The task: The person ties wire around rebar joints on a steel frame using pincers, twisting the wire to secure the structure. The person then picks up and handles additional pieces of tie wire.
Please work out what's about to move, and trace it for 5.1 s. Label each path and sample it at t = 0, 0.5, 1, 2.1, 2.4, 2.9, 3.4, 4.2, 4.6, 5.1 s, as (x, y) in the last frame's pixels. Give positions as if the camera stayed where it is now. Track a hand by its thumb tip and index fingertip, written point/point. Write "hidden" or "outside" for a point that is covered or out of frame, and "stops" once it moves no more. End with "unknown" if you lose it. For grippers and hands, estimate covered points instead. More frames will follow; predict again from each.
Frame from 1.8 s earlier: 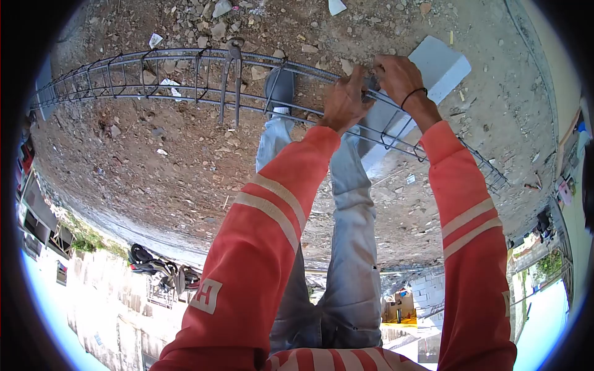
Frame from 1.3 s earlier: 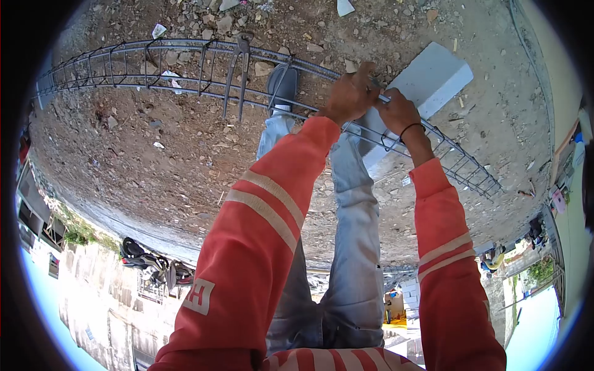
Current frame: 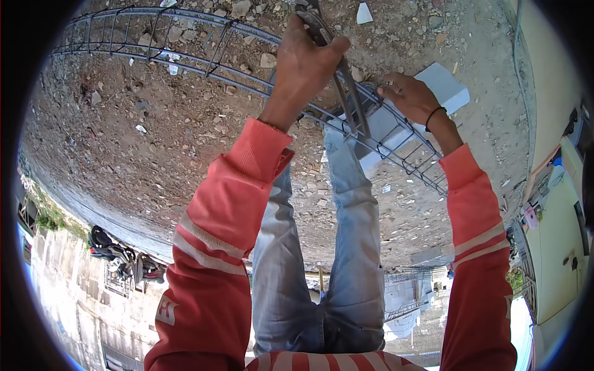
steel pincers: (338, 67) (431, 92) (417, 100) (422, 103) (423, 116) (420, 97) (416, 122) (371, 136) (409, 138) (400, 144)
left hand: (339, 42)/(318, 32) (372, 108)/(362, 100) (378, 109)/(375, 116) (375, 108)/(375, 105) (374, 108)/(375, 106) (348, 48)/(352, 45) (363, 98)/(363, 87) (362, 94)/(358, 92) (366, 95)/(361, 91) (370, 101)/(357, 93)
right hand: (378, 91)/(386, 89) (449, 97)/(436, 83) (432, 105)/(418, 93) (437, 105)/(437, 92) (439, 136)/(434, 120) (442, 100)/(428, 83) (423, 137)/(425, 129) (353, 149)/(365, 150) (410, 155)/(413, 157) (401, 173)/(405, 167)

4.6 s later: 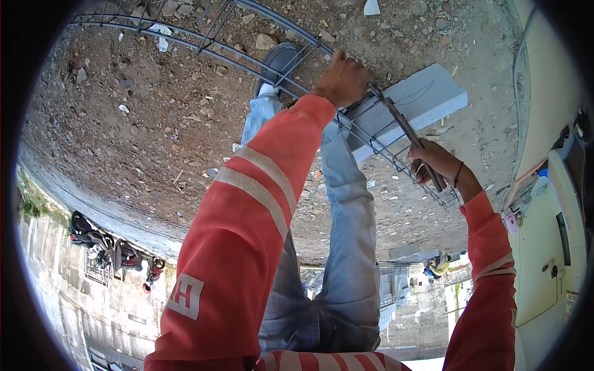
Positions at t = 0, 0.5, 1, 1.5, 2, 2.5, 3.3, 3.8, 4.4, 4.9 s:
steel pincers: (409, 135) (400, 141) (407, 130) (382, 139) (395, 140) (402, 140) (395, 137) (407, 132) (402, 139) (401, 137)
right hand: (409, 153)/(412, 155) (399, 171)/(402, 164) (423, 156)/(421, 154) (368, 156)/(382, 155) (407, 160)/(402, 164) (406, 161)/(402, 163) (390, 157)/(396, 170) (414, 154)/(419, 160) (403, 157)/(404, 167) (403, 157)/(406, 168)

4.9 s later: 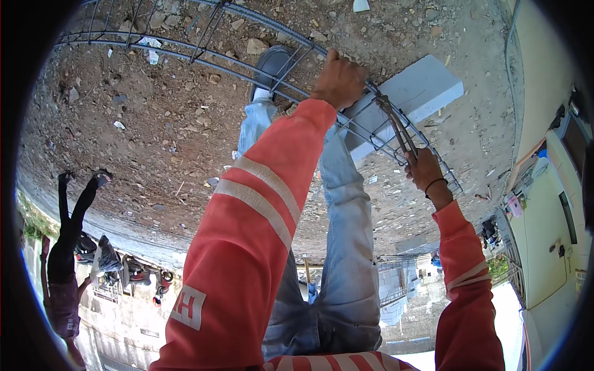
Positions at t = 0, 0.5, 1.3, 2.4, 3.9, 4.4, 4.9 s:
steel pincers: (402, 132) (394, 135) (418, 115) (407, 133) (411, 240) (399, 244) (372, 173)
left hand: (360, 80)/(358, 81) (363, 86)/(357, 81) (362, 84)/(356, 80) (355, 106)/(354, 103) (424, 190)/(413, 193) (387, 208)/(378, 203) (387, 211)/(381, 210)
right hand: (405, 152)/(408, 162) (386, 160)/(395, 161) (447, 124)/(453, 124) (420, 151)/(420, 156) (395, 349)/(420, 306) (426, 256)/(419, 253) (381, 189)/(378, 190)

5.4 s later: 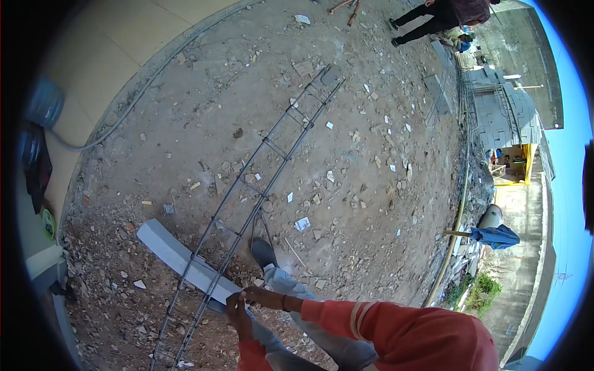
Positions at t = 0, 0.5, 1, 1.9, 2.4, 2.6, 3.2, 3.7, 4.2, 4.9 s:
thin tie wire: (242, 294) (228, 333) (220, 325) (231, 336) (248, 310) (247, 311) (237, 307) (226, 308) (209, 303) (210, 303)
left hand: (240, 296)/(241, 294) (203, 324)/(207, 325) (212, 336)/(216, 330) (215, 335)/(222, 334) (236, 305)/(243, 302) (235, 306)/(240, 304) (225, 304)/(225, 301) (208, 301)/(209, 305) (205, 303)/(204, 301) (203, 303)/(202, 302)
right hand: (243, 290)/(243, 291) (235, 337)/(240, 345) (220, 316)/(221, 320) (233, 338)/(239, 345) (252, 312)/(254, 317) (254, 313)/(255, 312) (252, 310)/(251, 311) (240, 311)/(241, 311) (213, 305)/(212, 303) (215, 305)/(219, 303)

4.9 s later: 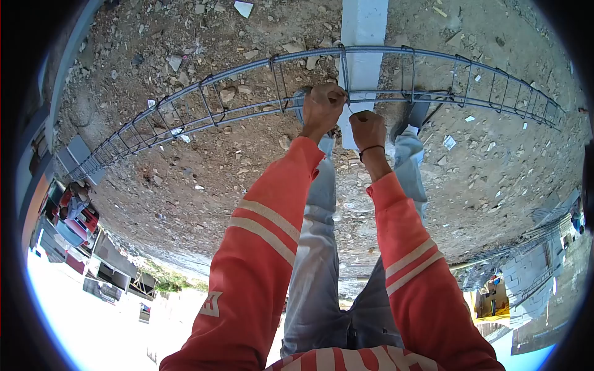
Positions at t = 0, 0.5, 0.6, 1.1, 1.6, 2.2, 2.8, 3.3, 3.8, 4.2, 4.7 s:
thin tie wire: (350, 108) (350, 98) (349, 97) (352, 98) (352, 97) (366, 100) (360, 101) (355, 102) (351, 107) stops
left hand: (345, 99)/(341, 95) (354, 106)/(343, 97) (355, 106)/(343, 99) (352, 103)/(347, 99) (354, 103)/(352, 97) (353, 103)/(353, 95) (354, 101)/(350, 97) (350, 101)/(345, 98) (347, 112)/(347, 106) (350, 105)/(347, 98) (350, 107)/(344, 106)
right hand: (352, 116)/(355, 118) (350, 92)/(365, 91) (354, 90)/(367, 87) (357, 92)/(363, 94) (364, 109)/(362, 97) (372, 106)/(378, 100) (358, 104)/(358, 98) (355, 106)/(361, 104) (354, 109)/(354, 107) (355, 114)/(352, 115) (353, 114)/(355, 114)

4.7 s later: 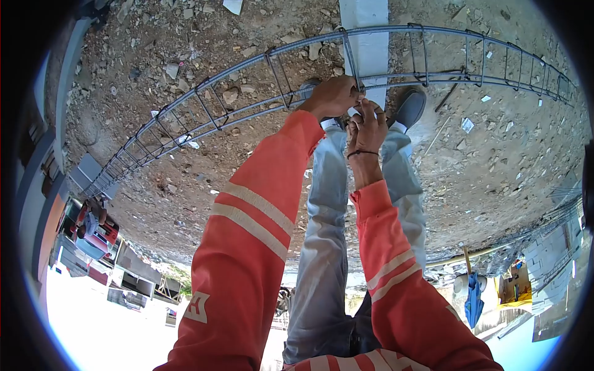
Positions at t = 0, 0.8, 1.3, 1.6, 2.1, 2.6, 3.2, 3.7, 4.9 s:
steel pincers: (448, 91) (448, 91) (438, 85) (443, 99) (434, 156) (404, 158) (403, 141) (389, 125) (374, 127)
thin tie wire: (360, 97) (366, 88) (365, 86) (360, 90) (358, 88) (359, 92) (363, 99) (361, 93) (359, 92)
left hand: (361, 96)/(354, 95) (364, 92)/(362, 93) (360, 90)/(359, 90) (361, 91)/(360, 95) (358, 89)/(357, 90) (354, 101)/(364, 101) (368, 101)/(364, 108) (363, 79)/(352, 84) (364, 82)/(356, 89)
right hand: (365, 102)/(367, 103) (447, 94)/(451, 96) (450, 78)/(452, 80) (450, 83)/(454, 78) (425, 144)/(424, 139) (400, 150)/(397, 142) (395, 134)/(391, 128) (391, 132)/(382, 124) (367, 137)/(376, 126)

